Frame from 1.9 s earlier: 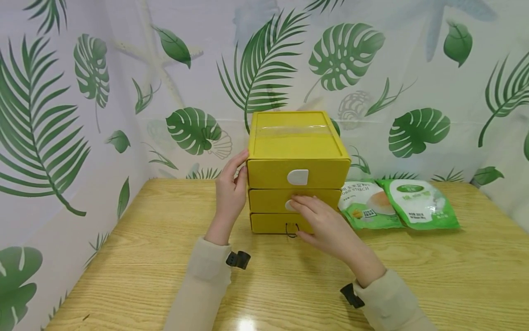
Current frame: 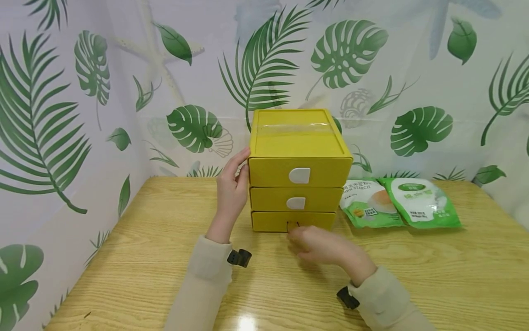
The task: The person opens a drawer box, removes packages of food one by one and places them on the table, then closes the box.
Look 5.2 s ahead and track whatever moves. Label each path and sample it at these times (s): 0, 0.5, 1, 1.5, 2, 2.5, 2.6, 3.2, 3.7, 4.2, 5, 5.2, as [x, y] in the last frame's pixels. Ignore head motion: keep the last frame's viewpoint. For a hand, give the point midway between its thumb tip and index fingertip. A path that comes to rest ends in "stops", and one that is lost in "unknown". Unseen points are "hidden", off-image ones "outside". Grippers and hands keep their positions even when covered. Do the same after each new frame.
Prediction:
yellow drawer with black loop: [293, 222] [292, 221] [293, 225] [294, 231] [295, 237] [297, 245] [297, 247] [300, 255] stops
green and brown soup packet: hidden hidden hidden [288, 231] [288, 231] [288, 231] [288, 231] [288, 231] [288, 231] [288, 231] [288, 231] [284, 243]
right hand: [300, 242] [298, 236] [300, 241] [302, 250] [304, 263] [307, 275] [308, 277] [318, 290] [314, 290] [313, 263] [314, 243] [318, 249]

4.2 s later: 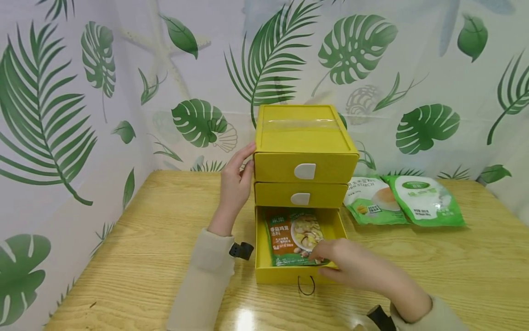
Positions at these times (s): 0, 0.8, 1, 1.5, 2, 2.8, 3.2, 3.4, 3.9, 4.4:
green and brown soup packet: [298, 239] [298, 239] [296, 239] [288, 239] [288, 237] [295, 236] [323, 239] [340, 237] [397, 245] [412, 263]
right hand: [317, 259] [318, 239] [321, 245] [313, 247] [311, 227] [314, 221] [343, 222] [361, 221] [416, 229] [426, 246]

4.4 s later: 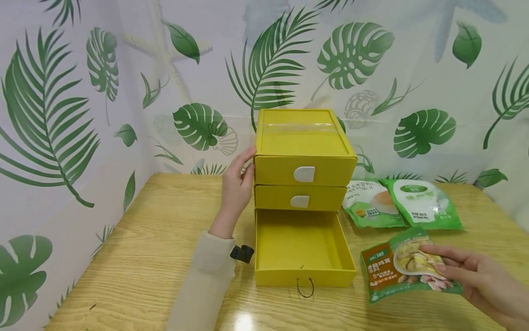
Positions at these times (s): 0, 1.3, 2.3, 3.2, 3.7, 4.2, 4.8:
yellow drawer with black loop: [303, 253] [303, 253] [303, 253] [303, 253] [303, 252] [302, 250] [301, 241]
green and brown soup packet: [409, 265] [398, 269] stops
right hand: [423, 248] [408, 264] [351, 254] [308, 299] [307, 296] [304, 282] [301, 260]

